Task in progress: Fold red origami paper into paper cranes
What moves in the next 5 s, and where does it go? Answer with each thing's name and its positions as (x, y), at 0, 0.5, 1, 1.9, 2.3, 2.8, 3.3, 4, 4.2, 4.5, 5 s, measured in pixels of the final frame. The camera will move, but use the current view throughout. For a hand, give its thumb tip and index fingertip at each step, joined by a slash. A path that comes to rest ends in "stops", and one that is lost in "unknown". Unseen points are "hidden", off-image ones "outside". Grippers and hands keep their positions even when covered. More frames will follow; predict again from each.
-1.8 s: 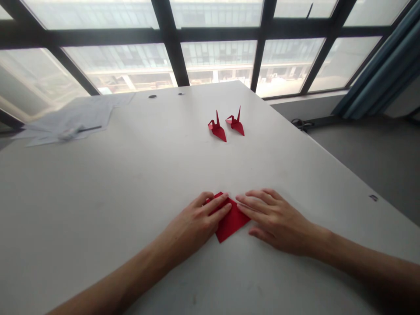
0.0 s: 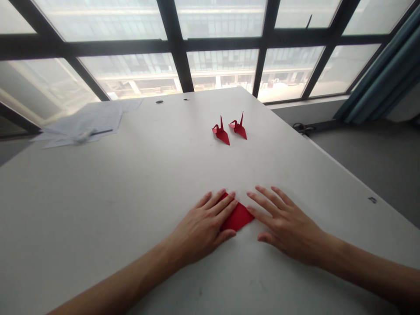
folded red origami paper: (232, 215) (231, 214) (230, 214) (230, 216) (233, 220) (235, 217) (241, 222) stops
left hand: (237, 234)/(240, 202) (237, 234)/(242, 202) (234, 230)/(235, 195) (236, 232)/(237, 198) (234, 236)/(238, 200) (226, 217)/(228, 213) (234, 226)/(241, 221) (237, 231)/(239, 223) (237, 231)/(244, 217) (237, 234)/(243, 222) (236, 234)/(244, 223)
right hand: (256, 236)/(246, 209) (254, 235)/(245, 206) (251, 234)/(241, 209) (253, 236)/(245, 208) (256, 229)/(244, 208) (245, 212)/(236, 204) (244, 211)/(234, 205) (244, 203)/(235, 190) (246, 209)/(236, 200) stops

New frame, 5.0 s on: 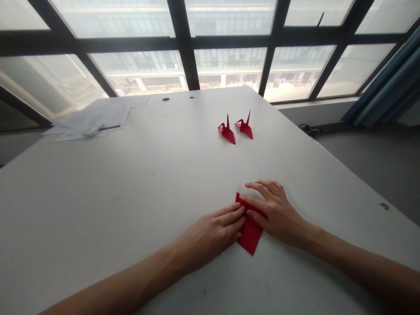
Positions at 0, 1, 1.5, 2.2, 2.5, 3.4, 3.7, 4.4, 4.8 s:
left hand: (241, 234)/(249, 223) (243, 234)/(250, 222) (241, 235)/(250, 223) (236, 274)/(251, 245) (244, 262)/(253, 228) (243, 257)/(247, 227) (247, 262)/(249, 225) (239, 244)/(245, 223) (241, 248)/(245, 223)
right hand: (251, 208)/(241, 199) (245, 201)/(235, 195) (248, 201)/(236, 197) (247, 205)/(235, 197) (247, 205)/(235, 198) (258, 216)/(255, 210) (258, 213)/(250, 196) (254, 222)/(241, 222) (253, 221)/(244, 227)

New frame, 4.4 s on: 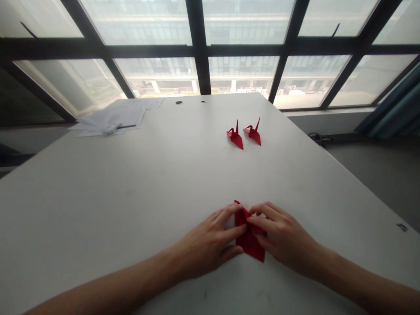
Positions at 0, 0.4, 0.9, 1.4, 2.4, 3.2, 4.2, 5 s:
left hand: (243, 250)/(250, 229) (245, 255)/(249, 229) (244, 252)/(252, 231) (242, 247)/(252, 230) (242, 247)/(253, 234) (244, 248)/(254, 235) (242, 248)/(251, 245) (243, 249)/(246, 248)
right hand: (258, 229)/(245, 228) (258, 228)/(248, 233) (256, 231)/(244, 224) (260, 230)/(246, 227) (259, 233)/(247, 221) (258, 212)/(244, 206) (254, 237)/(241, 210) (261, 227)/(245, 217)

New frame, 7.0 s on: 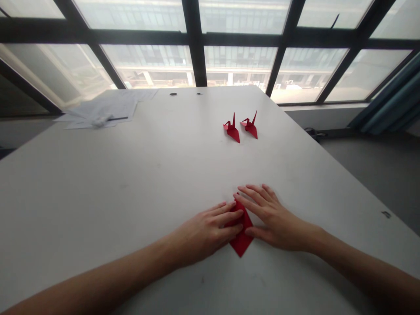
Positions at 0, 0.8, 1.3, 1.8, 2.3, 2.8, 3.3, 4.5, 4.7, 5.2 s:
folded red origami paper: (240, 227) (240, 226) (241, 226) (240, 227) (240, 227) (240, 227) (231, 207) (230, 200) (228, 197) (229, 207)
left hand: (235, 238)/(243, 233) (234, 237)/(244, 234) (234, 237)/(242, 236) (235, 237)/(240, 240) (237, 238)/(242, 238) (235, 238)/(243, 239) (226, 215)/(229, 194) (208, 194)/(222, 197) (223, 203)/(230, 198) (226, 212)/(231, 194)
right hand: (250, 225)/(234, 196) (251, 219)/(239, 187) (256, 220)/(242, 219) (249, 202)/(235, 191) (251, 222)/(236, 204) (275, 267)/(261, 247) (239, 201)/(228, 193) (249, 192)/(241, 202) (244, 200)/(234, 201) (237, 204)/(231, 200)

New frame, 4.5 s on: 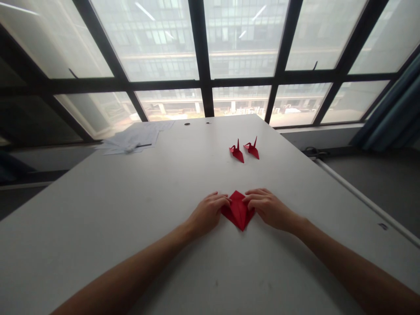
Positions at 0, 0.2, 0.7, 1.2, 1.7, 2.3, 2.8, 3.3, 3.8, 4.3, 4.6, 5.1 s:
folded red origami paper: (239, 211) (237, 209) (238, 218) (241, 210) (240, 213) (238, 214) (239, 217) (240, 203) (242, 208) (245, 208) (244, 209) (241, 221)
left hand: (220, 206)/(232, 209) (233, 214)/(239, 210) (236, 223)/(239, 206) (228, 208)/(233, 213) (236, 225)/(234, 221) (231, 217)/(229, 217) (235, 219)/(235, 202) (237, 223)/(245, 210) (238, 224)/(242, 224) (230, 217)/(243, 217) (237, 213)/(242, 206) (235, 207)/(240, 202)
right hand: (255, 204)/(248, 213) (251, 211)/(243, 212) (246, 216)/(240, 211) (255, 204)/(251, 212) (252, 219)/(248, 212) (250, 219)/(245, 207) (251, 208)/(252, 212) (252, 206)/(252, 209) (251, 202)/(252, 198) (263, 199)/(260, 197) (257, 199)/(254, 201) (252, 203)/(252, 208)

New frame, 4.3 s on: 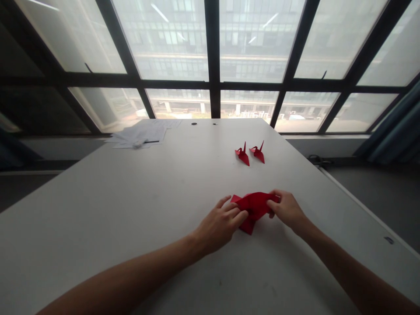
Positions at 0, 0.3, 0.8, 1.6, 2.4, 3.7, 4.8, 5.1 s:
folded red origami paper: (250, 211) (250, 211) (245, 223) (238, 229) (232, 226) (230, 221) (239, 225) (239, 223)
left hand: (235, 218)/(248, 219) (243, 215)/(248, 208) (240, 209)/(246, 204) (229, 217)/(238, 215) (226, 208)/(235, 195) (227, 220)/(233, 227) (239, 230)/(235, 231) (235, 228)/(233, 230)
right hand: (268, 203)/(266, 201) (263, 202)/(260, 204) (258, 206)/(257, 211) (256, 219)/(245, 216) (250, 232)/(244, 234) (247, 231)/(241, 225) (255, 229)/(251, 226) (259, 223)/(258, 226)

